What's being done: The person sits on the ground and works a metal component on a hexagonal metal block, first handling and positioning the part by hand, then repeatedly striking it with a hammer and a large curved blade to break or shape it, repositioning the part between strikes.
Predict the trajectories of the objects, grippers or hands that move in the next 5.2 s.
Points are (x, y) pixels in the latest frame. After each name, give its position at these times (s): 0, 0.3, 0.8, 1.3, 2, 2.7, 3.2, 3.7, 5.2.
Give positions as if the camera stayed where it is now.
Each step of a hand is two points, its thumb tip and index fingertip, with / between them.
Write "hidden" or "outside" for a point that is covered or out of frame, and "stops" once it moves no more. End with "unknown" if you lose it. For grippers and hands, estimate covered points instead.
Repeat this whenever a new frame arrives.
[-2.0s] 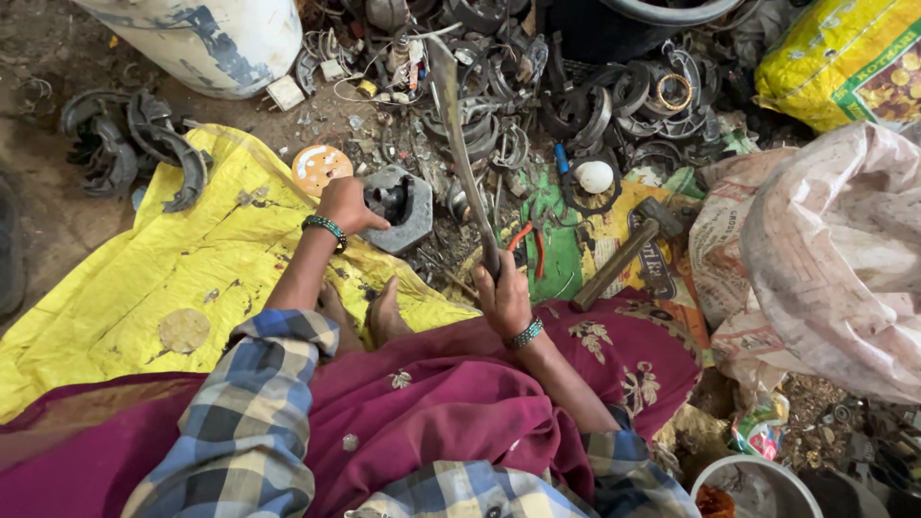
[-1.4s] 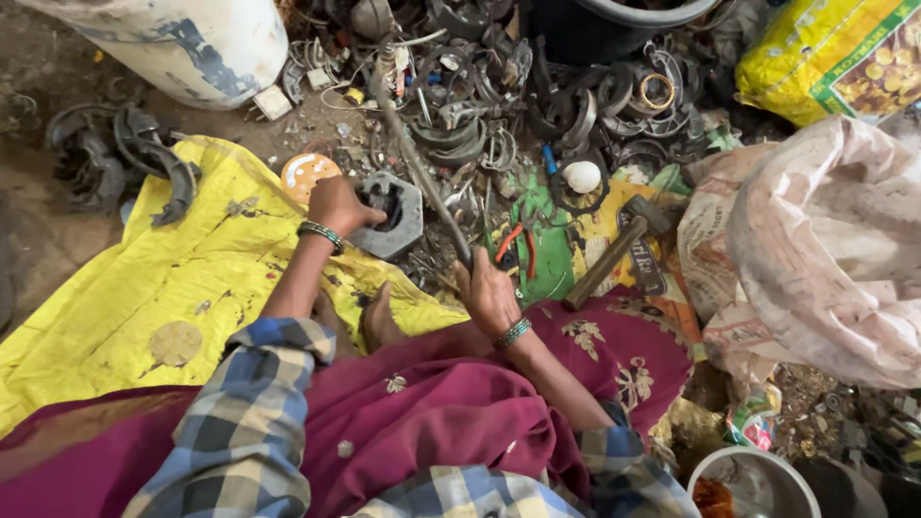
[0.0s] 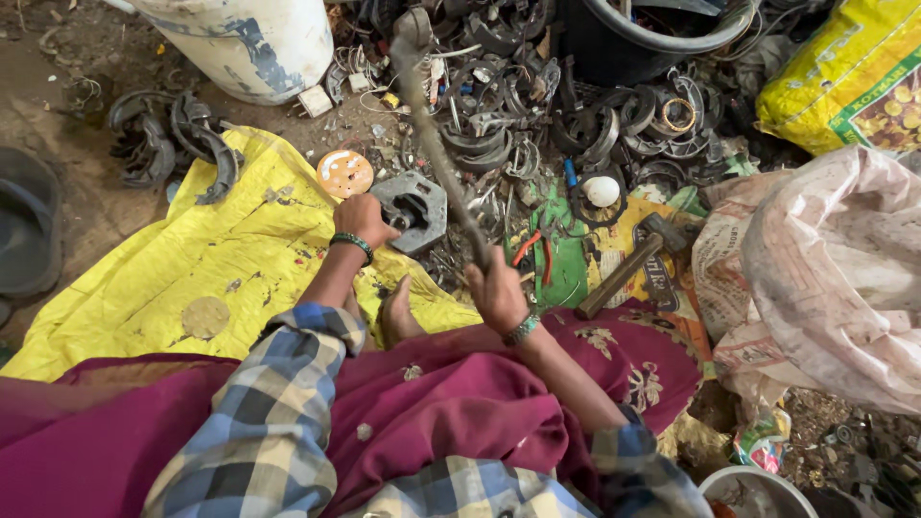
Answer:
large curved blade: (439, 158) (430, 227) (430, 210) (442, 228) (429, 223) (436, 201) (453, 197) (420, 219) (432, 206)
left hand: (397, 236)/(373, 222) (394, 233)/(366, 220) (395, 231)/(365, 216) (392, 229)/(361, 221) (394, 212)/(351, 218) (386, 230)/(371, 171) (394, 224)/(369, 194) (389, 228)/(355, 210) (390, 247)/(390, 191)
right hand: (470, 267)/(483, 259) (453, 275)/(470, 265) (459, 269)/(475, 262) (456, 265)/(464, 256) (452, 271)/(466, 262) (458, 271)/(473, 262) (460, 265)/(471, 264) (444, 270)/(460, 260) (451, 264)/(465, 259)

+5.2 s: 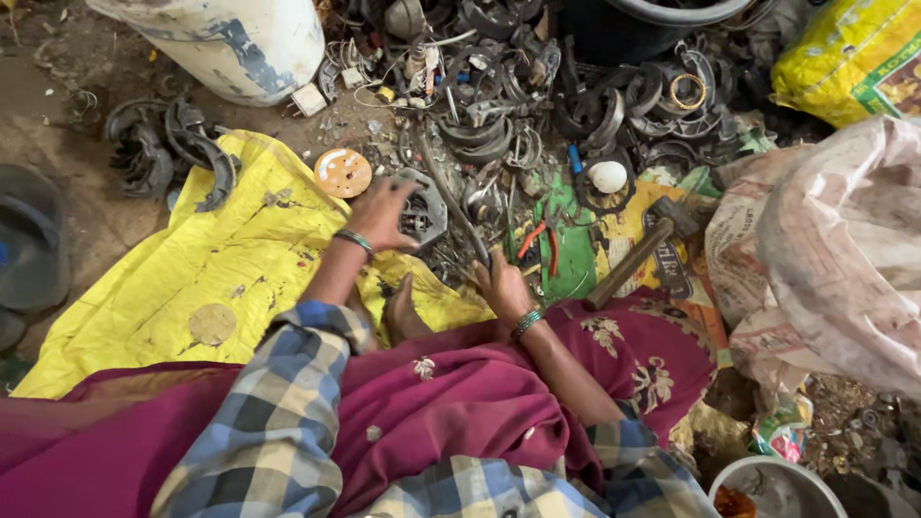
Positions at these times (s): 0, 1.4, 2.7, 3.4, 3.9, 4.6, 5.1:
large curved blade: (452, 204) (465, 179) (457, 221) (460, 194) (484, 150) (480, 188) (463, 204)
black cylindrical metal component: (413, 219) (432, 194) (420, 209) (425, 211) (437, 208) (440, 207) (433, 214)
left hand: (410, 248)/(408, 190) (419, 180)/(396, 197) (414, 194)/(392, 209) (442, 195)/(414, 201) (422, 191)/(398, 203) (445, 214)/(418, 196) (438, 227)/(418, 208)
right hand: (473, 263)/(488, 257) (484, 263)/(496, 253) (479, 268)/(492, 261) (477, 256)/(494, 250) (494, 251)/(505, 250) (492, 264)/(504, 261) (484, 269)/(498, 268)

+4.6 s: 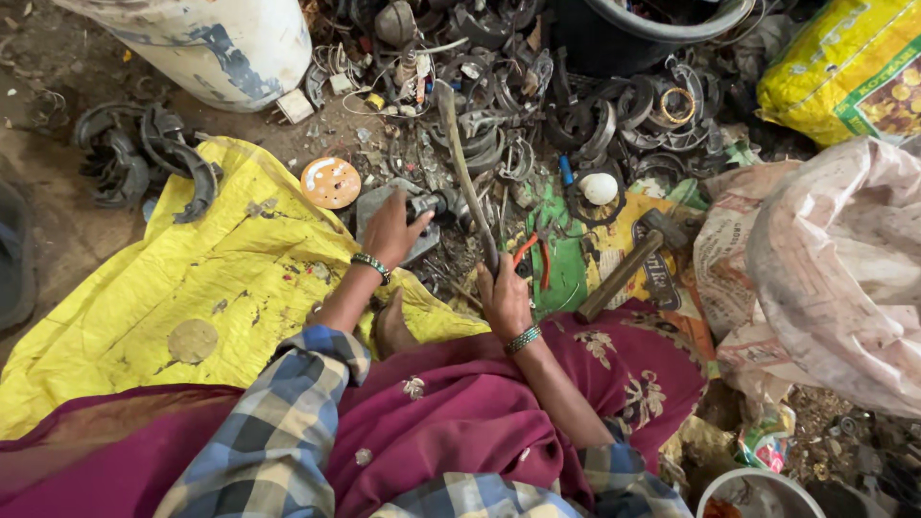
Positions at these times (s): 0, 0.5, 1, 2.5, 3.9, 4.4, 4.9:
large curved blade: (468, 187) (451, 206) (535, 150) (467, 168) (504, 153) (606, 216) (582, 246)
wooden-handled hammer: (633, 262) (633, 262) (633, 262) (633, 262) (633, 262) (633, 262) (654, 282)
black cylindrical metal component: (427, 206) (420, 213) (420, 215) (409, 206) (424, 212) (417, 222) (422, 229)
left hand: (433, 213)/(405, 194) (426, 226)/(405, 206) (427, 229)/(399, 218) (415, 218)/(391, 201) (430, 228)/(410, 208) (418, 237)/(399, 216) (426, 243)/(411, 217)
right hand: (480, 264)/(491, 260) (471, 269)/(486, 267) (500, 259)/(511, 253) (474, 240)/(491, 237) (502, 234)/(516, 236) (558, 253)/(574, 253) (621, 270)/(648, 285)

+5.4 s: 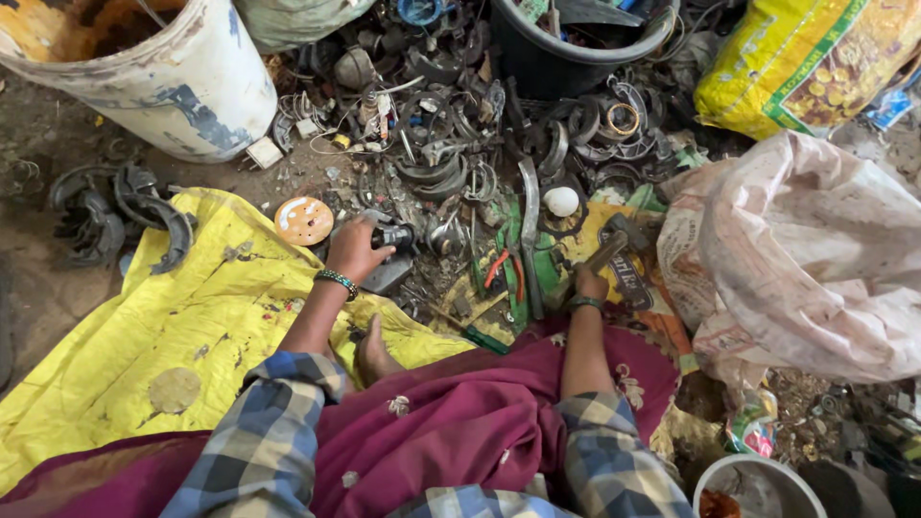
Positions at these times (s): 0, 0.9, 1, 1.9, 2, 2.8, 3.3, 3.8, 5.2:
wooden-handled hammer: (606, 253) (539, 212) (495, 232) (501, 208) (438, 260) (429, 251) (465, 247) (430, 259) (547, 132)
black cylindrical metal component: (391, 237) (382, 243) (381, 243) (388, 242) (386, 240) (340, 223) (377, 239) (375, 248) (357, 245)
left hand: (394, 251)/(377, 224) (380, 258)/(370, 234) (381, 258)/(370, 236) (387, 259)/(371, 237) (386, 252)/(364, 239) (359, 238)/(337, 227) (374, 251)/(356, 236) (375, 267)/(358, 243) (339, 265)/(328, 239)
right hand: (573, 248)/(583, 269) (511, 240)/(529, 227) (478, 262)/(487, 251) (480, 248)/(477, 243) (442, 282)/(456, 279) (432, 279)/(452, 274) (461, 269)/(465, 265) (436, 287)/(448, 280) (534, 197)/(514, 172)

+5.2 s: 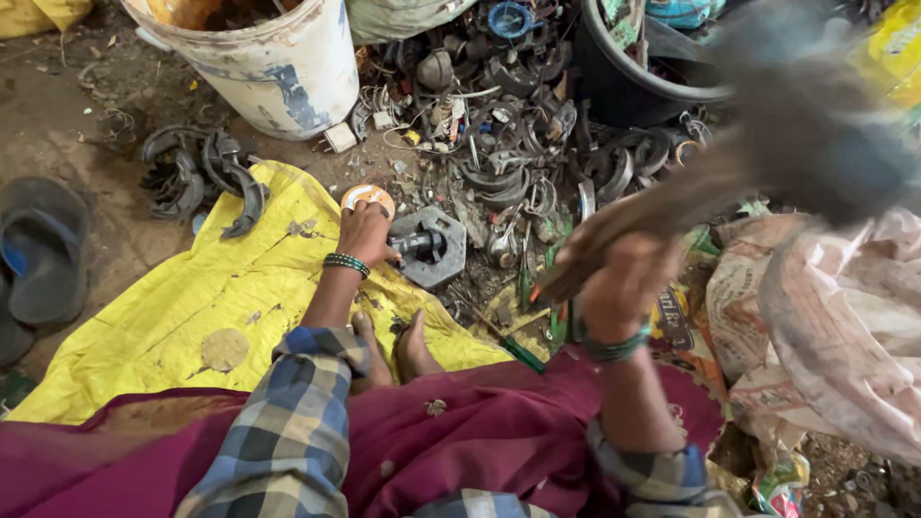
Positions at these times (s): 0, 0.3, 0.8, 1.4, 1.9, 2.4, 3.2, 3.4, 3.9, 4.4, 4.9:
wooden-handled hammer: (705, 180) (571, 197) (748, 193) (499, 246) (696, 175) (517, 250) (477, 285) (482, 285) (499, 289) (505, 296) (508, 356)
black cylindrical metal component: (416, 243) (416, 245) (419, 241) (420, 239) (421, 243) (414, 243) (414, 248) (417, 248) (415, 242) (428, 230) (530, 284)
left hand: (396, 259)/(390, 233) (396, 259)/(387, 239) (400, 259)/(393, 242) (400, 247)/(398, 235) (407, 263)/(398, 247) (399, 247)/(391, 223) (401, 271)/(404, 217) (413, 264)/(407, 218) (421, 240)/(403, 211) (433, 237)/(425, 205) (509, 300)/(527, 266)
right hand: (641, 231)/(617, 203) (534, 236)/(526, 234) (674, 224)/(665, 201) (490, 274)/(497, 277) (614, 234)/(597, 222) (505, 278)/(507, 279) (470, 314)/(479, 315) (478, 310)/(486, 313) (494, 297)/(490, 312) (492, 293)/(508, 297) (576, 275)/(531, 268)

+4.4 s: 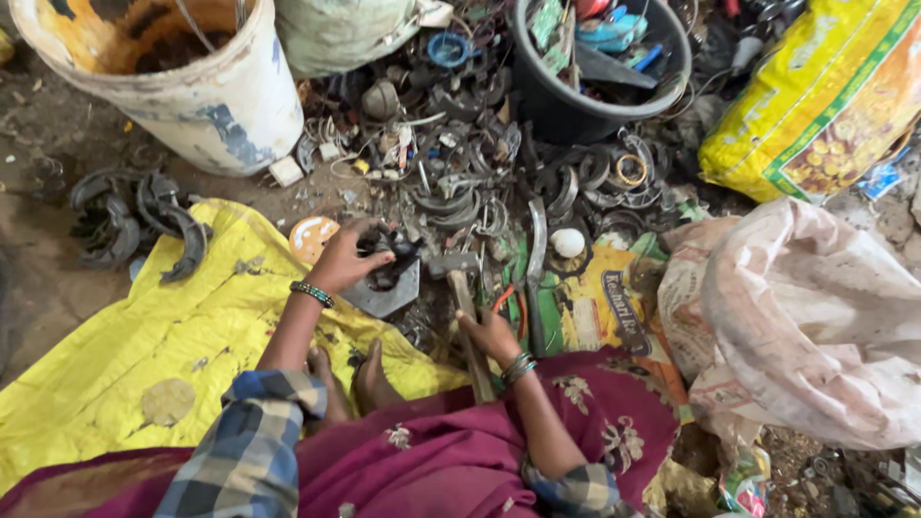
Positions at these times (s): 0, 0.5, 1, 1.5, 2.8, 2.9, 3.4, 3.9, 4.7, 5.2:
wooden-handled hammer: (466, 309) (469, 368) stops
black cylindrical metal component: (387, 250) (491, 296) (481, 312) (498, 312) (447, 326) (445, 323) (451, 318) (460, 307) (454, 314) (465, 313)
left hand: (392, 256)/(383, 226) (472, 314)/(486, 278) (489, 335)/(483, 283) (499, 341)/(486, 280) (434, 292)/(449, 303) (433, 291)/(446, 302) (433, 291)/(437, 283) (461, 286)/(449, 291) (465, 272)/(442, 283) (472, 294)/(453, 287)
right hand: (458, 309)/(474, 311) (535, 283)/(493, 280) (506, 303)/(484, 291) (516, 327)/(522, 277) (452, 346)/(470, 305) (454, 342)/(470, 303) (471, 334)/(482, 296) (472, 338)/(477, 288) (492, 318)/(458, 310) (516, 308)/(457, 327)

